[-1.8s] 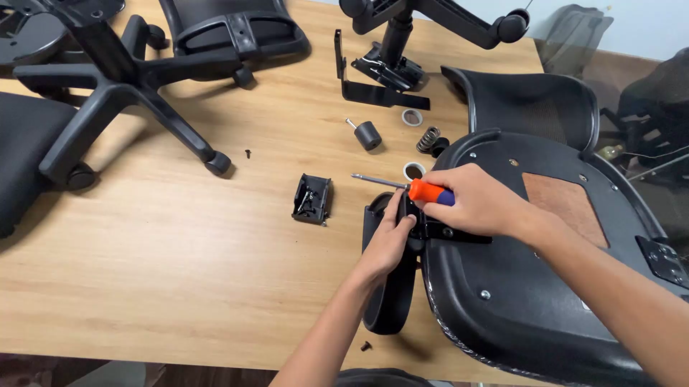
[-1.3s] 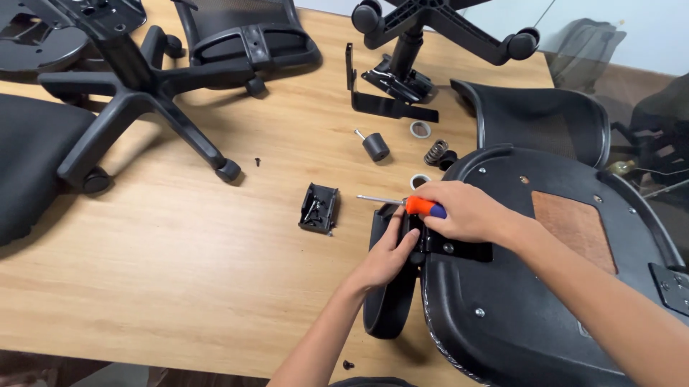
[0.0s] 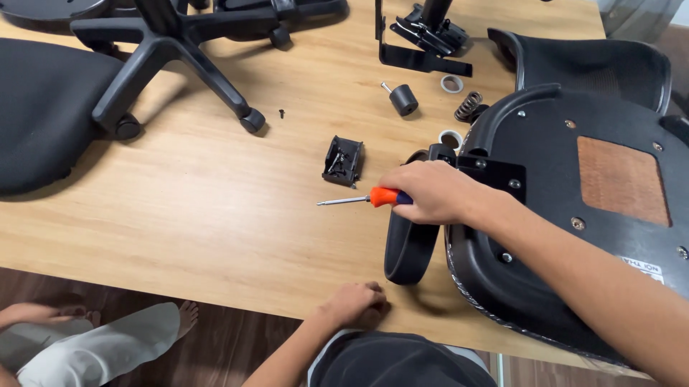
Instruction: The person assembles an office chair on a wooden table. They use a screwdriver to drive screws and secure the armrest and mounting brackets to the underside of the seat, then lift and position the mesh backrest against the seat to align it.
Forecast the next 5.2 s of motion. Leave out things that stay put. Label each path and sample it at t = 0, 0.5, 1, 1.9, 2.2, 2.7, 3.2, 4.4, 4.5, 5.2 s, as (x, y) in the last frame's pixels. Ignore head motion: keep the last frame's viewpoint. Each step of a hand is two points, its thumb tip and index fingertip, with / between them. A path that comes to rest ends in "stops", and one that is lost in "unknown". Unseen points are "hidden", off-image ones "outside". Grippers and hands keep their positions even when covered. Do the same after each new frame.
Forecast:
orange and blue screwdriver: (378, 197) (405, 173) (443, 162) (438, 195) (430, 190) (437, 181) (445, 182) (506, 169) (501, 170) (498, 171)
black plastic armrest: (412, 228) (415, 225) (422, 233) (419, 235) (416, 237) (418, 235) (423, 233) stops
small black screw: hidden (359, 239) (435, 177) hidden hidden hidden hidden (451, 201) (453, 200) (466, 200)
left hand: (383, 312)/(380, 311) (361, 233)/(362, 228) (425, 174)/(427, 178) (442, 224)/(428, 189) (441, 215)/(421, 176) (447, 219)/(439, 185) (453, 215)/(443, 189) (452, 210)/(452, 200) (453, 209)/(452, 200) (463, 229)/(453, 196)
right hand: (401, 208)/(383, 191) (423, 193)/(409, 174) (446, 187)/(438, 170) (454, 211)/(449, 197) (444, 207)/(442, 193) (444, 205)/(448, 188) (456, 196)/(455, 188) (518, 174)/(513, 145) (508, 173)/(508, 146) (513, 125)/(536, 116)

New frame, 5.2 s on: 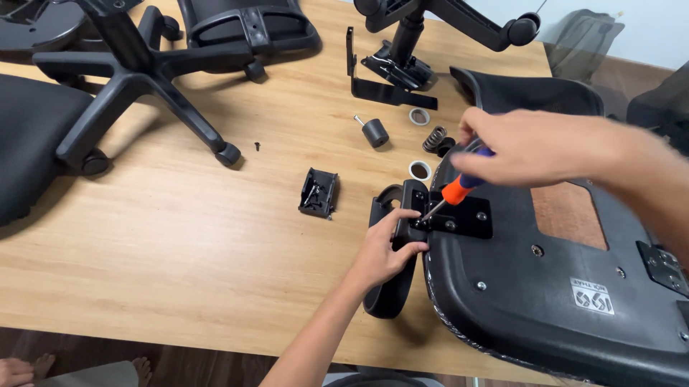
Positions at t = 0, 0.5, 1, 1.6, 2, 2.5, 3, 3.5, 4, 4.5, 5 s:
orange and blue screwdriver: (455, 191) (453, 194) (450, 196) (444, 201) (442, 193) (440, 191) (444, 193) (451, 197) (435, 200) (436, 206) (431, 210)
left hand: (428, 246)/(417, 214) (424, 244)/(415, 216) (423, 250)/(402, 197) (421, 250)/(395, 192) (419, 239)/(398, 193) (418, 240)/(394, 193) (421, 242)/(398, 189) (452, 196)/(462, 172) (439, 208)/(435, 177) (435, 213)/(442, 175) (428, 209)/(439, 181)
right hand: (465, 149)/(485, 141) (473, 177)/(466, 148) (477, 182)/(460, 159) (439, 163)/(457, 159) (431, 173)/(453, 161) (437, 141)/(443, 143) (444, 147)/(477, 143) (446, 173)/(463, 152) (436, 169)/(455, 162) (444, 216)/(440, 195) (438, 219)/(430, 200)

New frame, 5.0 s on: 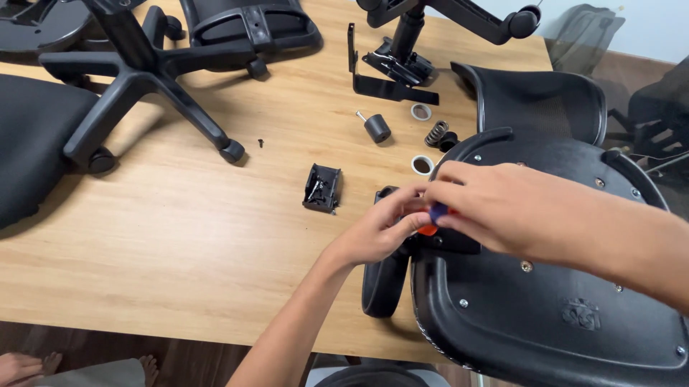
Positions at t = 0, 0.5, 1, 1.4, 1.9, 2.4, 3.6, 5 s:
orange and blue screwdriver: (433, 220) (432, 220) (433, 222) (429, 230) (423, 233) (419, 226) (417, 226) outside
black plastic armrest: (384, 268) (384, 268) (384, 268) (384, 268) (385, 264) (379, 266) (378, 262) (382, 216)
small black screw: hidden hidden hidden (404, 241) (405, 240) (402, 239) (399, 239) (379, 232)
left hand: (430, 218)/(440, 189) (431, 223)/(442, 195) (431, 223)/(445, 205) (390, 255)/(388, 215) (411, 260)/(407, 234) (417, 263)/(403, 223) (415, 255)/(401, 231) (616, 289)/(620, 250)
right hand: (440, 232)/(432, 210) (440, 237)/(441, 204) (433, 233)/(435, 196) (435, 206)/(463, 200) (420, 229)/(457, 221) (426, 233)/(430, 203) (418, 237)/(436, 216) outside

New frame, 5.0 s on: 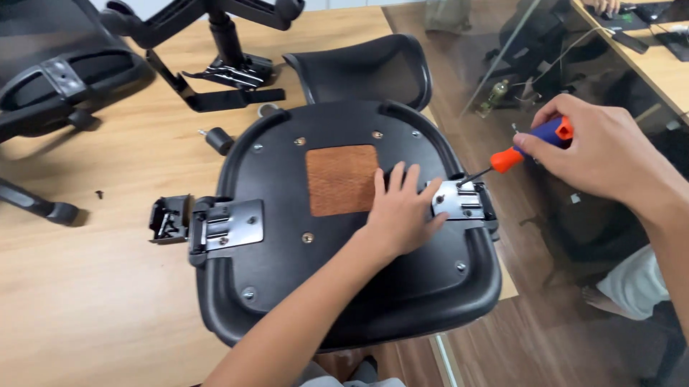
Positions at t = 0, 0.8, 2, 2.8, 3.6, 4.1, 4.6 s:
orange and blue screwdriver: (509, 158) (528, 186) (506, 183) (510, 168) (516, 161) (537, 187) (539, 163)
left hand: (443, 220)/(438, 183) (459, 226)/(478, 202) (468, 219)/(480, 198) (542, 183)/(534, 144) (560, 179)/(525, 147) (546, 207)/(551, 187) (581, 181)/(539, 141)
right hand: (520, 146)/(542, 126) (529, 171)/(558, 158) (499, 186)/(502, 165) (492, 218)/(469, 219) (481, 209)/(460, 211) (473, 207)/(455, 204) (489, 177)/(469, 176)

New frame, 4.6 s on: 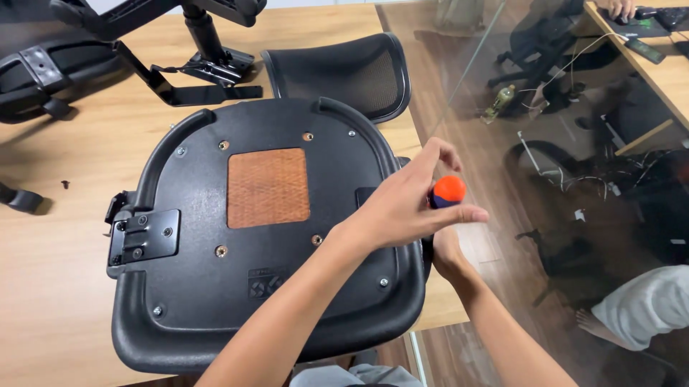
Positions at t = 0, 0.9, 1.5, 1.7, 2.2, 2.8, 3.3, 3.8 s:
orange and blue screwdriver: (446, 195) (452, 178) (450, 179) (434, 181) (452, 190) (459, 196) (445, 164) (438, 163)
left hand: (483, 218)/(449, 170) (472, 195)/(463, 168) (467, 193)/(460, 163) (464, 191)/(438, 140) (486, 208)/(451, 167) (482, 213)/(474, 152) (464, 174)/(449, 146) (452, 175)/(449, 140)
right hand: (433, 197)/(417, 193) (435, 211)/(429, 188) (428, 212)/(425, 192) (438, 207)/(427, 182) (436, 212)/(422, 193) (440, 210)/(427, 192) (441, 213)/(420, 194) (439, 213)/(424, 187)

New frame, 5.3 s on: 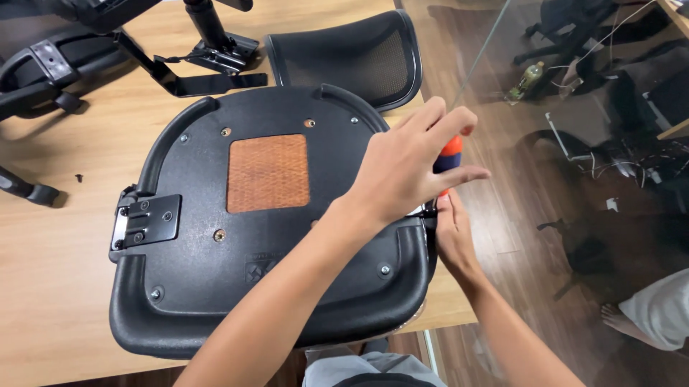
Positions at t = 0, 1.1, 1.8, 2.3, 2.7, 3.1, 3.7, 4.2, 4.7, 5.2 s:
orange and blue screwdriver: (448, 161) (447, 183) (438, 172) (408, 166) (396, 155) (398, 141) (408, 130) (423, 132) (451, 135) (439, 124)
short black bolt: hidden hidden hidden (397, 241) (386, 273) stops
left hand: (487, 176)/(470, 129) (472, 221)/(460, 200) (475, 210)/(441, 192) (437, 155)/(428, 152) (426, 135)/(413, 136) (421, 123)/(411, 137) (432, 126)/(411, 128) (455, 139)/(427, 128) (467, 147)/(453, 122) (466, 120)/(427, 108)
right hand: (443, 197)/(428, 192) (429, 219)/(435, 211) (427, 217)/(432, 209) (406, 241)/(396, 234) (406, 252)/(395, 245) (441, 200)/(443, 183) (429, 190)/(419, 172) (432, 191)/(421, 169) (427, 193)/(421, 165) (433, 194)/(423, 174)

